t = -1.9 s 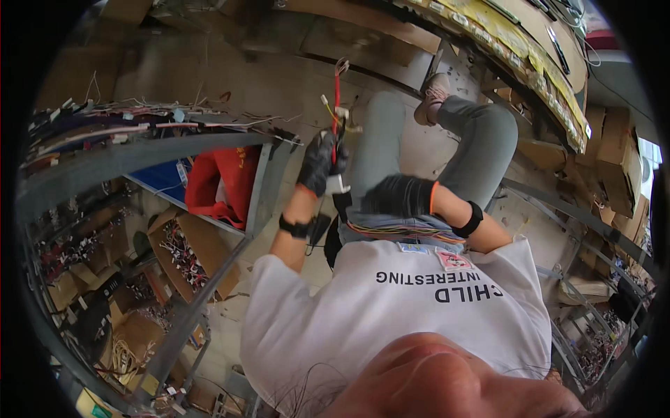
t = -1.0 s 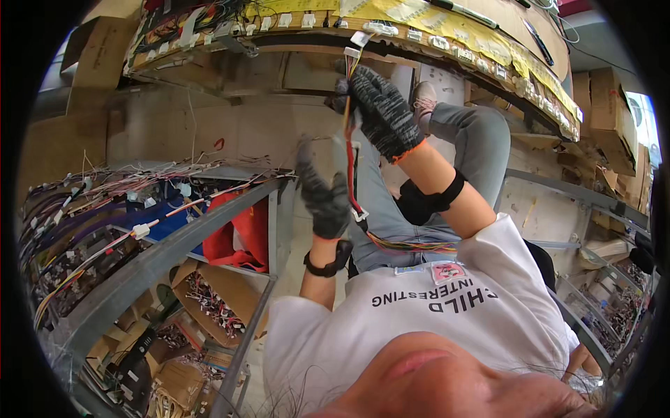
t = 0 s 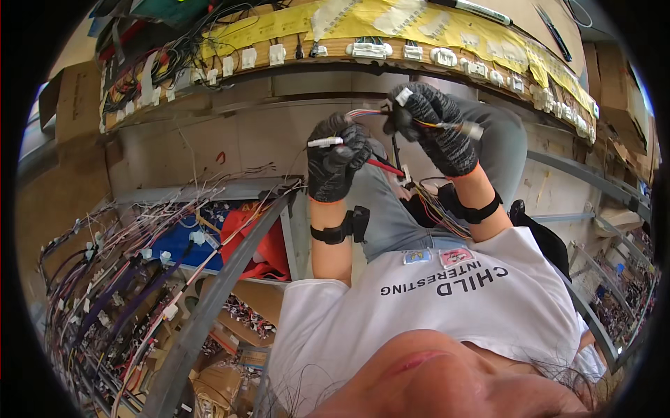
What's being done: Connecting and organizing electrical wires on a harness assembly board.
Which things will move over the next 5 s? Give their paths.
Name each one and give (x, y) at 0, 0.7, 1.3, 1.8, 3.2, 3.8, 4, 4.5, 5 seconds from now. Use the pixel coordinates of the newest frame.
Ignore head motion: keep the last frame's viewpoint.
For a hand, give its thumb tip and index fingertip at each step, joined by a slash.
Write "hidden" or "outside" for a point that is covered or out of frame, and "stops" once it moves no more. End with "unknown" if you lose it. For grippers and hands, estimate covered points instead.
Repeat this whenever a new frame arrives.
multicolored wire harness with red sleeve and white connectors: (401, 173) (400, 178) (403, 186) (408, 186) (412, 195) (467, 166) (476, 168) (467, 155) (463, 154)
left hand: (342, 138)/(347, 115) (339, 105)/(347, 111) (357, 75)/(357, 76) (357, 67)/(361, 78) (357, 162)/(404, 150) (398, 157)/(404, 144) (445, 118)/(436, 93) (434, 99)/(432, 92) (430, 101)/(425, 95)
right hand: (410, 108)/(396, 98) (411, 74)/(403, 83) (447, 73)/(456, 42) (441, 81)/(428, 75) (454, 80)/(449, 76) (466, 91)/(454, 89) (467, 86)/(454, 91) (468, 85)/(455, 90) (468, 85)/(456, 83)

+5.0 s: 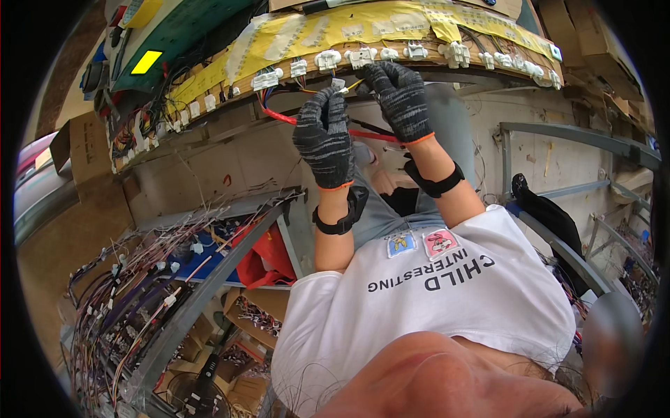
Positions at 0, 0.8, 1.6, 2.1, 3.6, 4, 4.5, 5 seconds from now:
multicolored wire harness with red sleeve and white connectors: (385, 137) (397, 138) (405, 145) (411, 127) (467, 144) (468, 127) (453, 125) (495, 146)
left hand: (335, 98)/(332, 94) (365, 125)/(380, 116) (386, 115)/(399, 106) (376, 112)/(387, 97) (460, 103)/(462, 107) (458, 97)/(454, 97) (475, 123)/(473, 113) (511, 175)/(514, 145)
right hand: (372, 70)/(364, 72) (394, 79)/(384, 82) (409, 90)/(407, 79) (416, 68)/(409, 71) (481, 113)/(474, 108) (476, 99)/(471, 96) (519, 111)/(505, 99) (526, 159)/(514, 164)

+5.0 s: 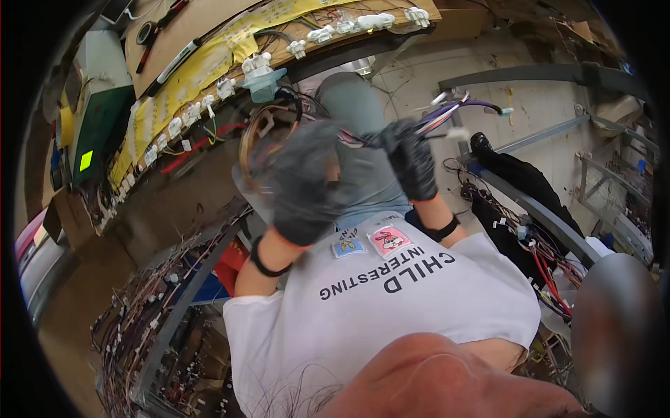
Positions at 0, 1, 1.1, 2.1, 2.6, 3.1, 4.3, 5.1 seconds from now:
multicolored wire harness with red sleeve and white connectors: (340, 136) (289, 120) (289, 121) (301, 113) (324, 111) (338, 180) (314, 126) (315, 120)
left hand: (353, 167)/(343, 133) (336, 129)/(343, 101) (336, 131)/(343, 102) (326, 124)/(329, 108) (331, 123)/(331, 117) (333, 210)/(346, 198) (349, 141)/(334, 105) (360, 124)/(350, 105)
right hand: (408, 129)/(395, 140) (316, 73)/(315, 64) (316, 72)/(315, 65) (364, 98)/(363, 92) (393, 77)/(376, 79) (437, 112)/(409, 107) (351, 64)/(340, 55) (341, 54)/(331, 61)

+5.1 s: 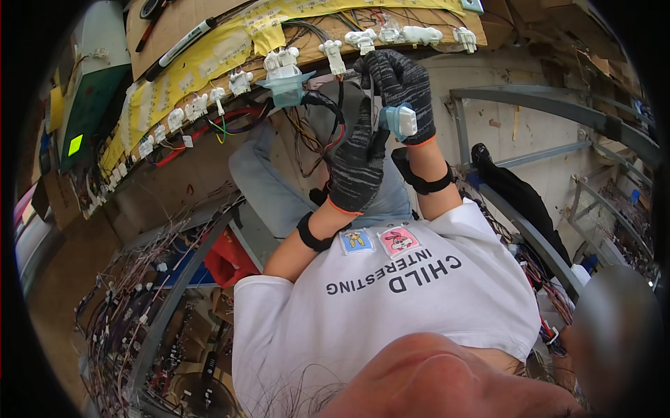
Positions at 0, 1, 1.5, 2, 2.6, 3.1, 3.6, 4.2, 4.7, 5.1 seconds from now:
multicolored wire harness with red sleeve and white connectors: (335, 131) (338, 131) (339, 131) (345, 132) (362, 147) (392, 147) (364, 151) (365, 144) (357, 145) (355, 143)
left hand: (380, 140)/(372, 117) (360, 137)/(372, 133) (389, 137)/(380, 117) (385, 126)/(385, 113) (428, 181)/(434, 150) (424, 171)/(425, 155) (386, 179)/(386, 158) (385, 179)/(390, 156) (383, 180)/(387, 156) (380, 181)/(384, 155)
right hand: (375, 64)/(362, 68) (391, 73)/(385, 69) (395, 57)/(385, 55) (407, 62)/(405, 63) (426, 112)/(421, 108) (471, 142)/(464, 120) (443, 91)/(430, 74) (448, 74)/(423, 56) (416, 73)/(420, 69) (407, 70)/(409, 66)

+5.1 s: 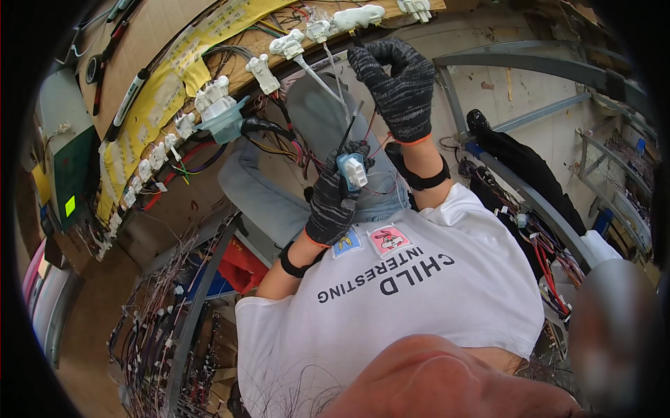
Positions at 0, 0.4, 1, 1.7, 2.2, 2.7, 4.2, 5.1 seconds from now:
multicolored wire harness with red sleeve and white connectors: (319, 152) (319, 152) (321, 151) (321, 149) (315, 153) (329, 157) (337, 144) (277, 181)
left hand: (358, 182)/(357, 153) (357, 177)/(359, 153) (356, 177)/(357, 154) (355, 177)/(357, 153) (339, 191)/(330, 164) (437, 132)/(439, 112) (346, 167)/(350, 146) (129, 133)/(120, 123)
right hand: (358, 59)/(359, 54) (357, 54)/(359, 52) (387, 47)/(383, 42) (388, 47)/(381, 39) (378, 42)/(375, 42) (419, 96)/(422, 77) (460, 35)/(481, 23) (321, 171)/(308, 161)

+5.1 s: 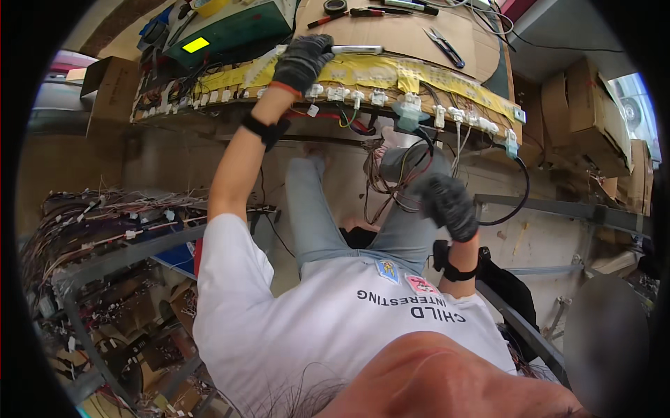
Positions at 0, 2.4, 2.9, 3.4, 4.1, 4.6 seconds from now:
multicolored wire harness with red sleeve and white connectors: (403, 172) (399, 188) (335, 223) (291, 223) hidden hidden
left hand: (337, 61)/(340, 50) (418, 118)/(425, 111) (318, 263)/(291, 234) (313, 221)/(307, 217) unknown
right hand: (438, 182)/(431, 173) (499, 218)/(496, 210) (439, 208)/(444, 181) (393, 235)/(390, 213) (365, 239)/(365, 218) (452, 268)/(455, 254)

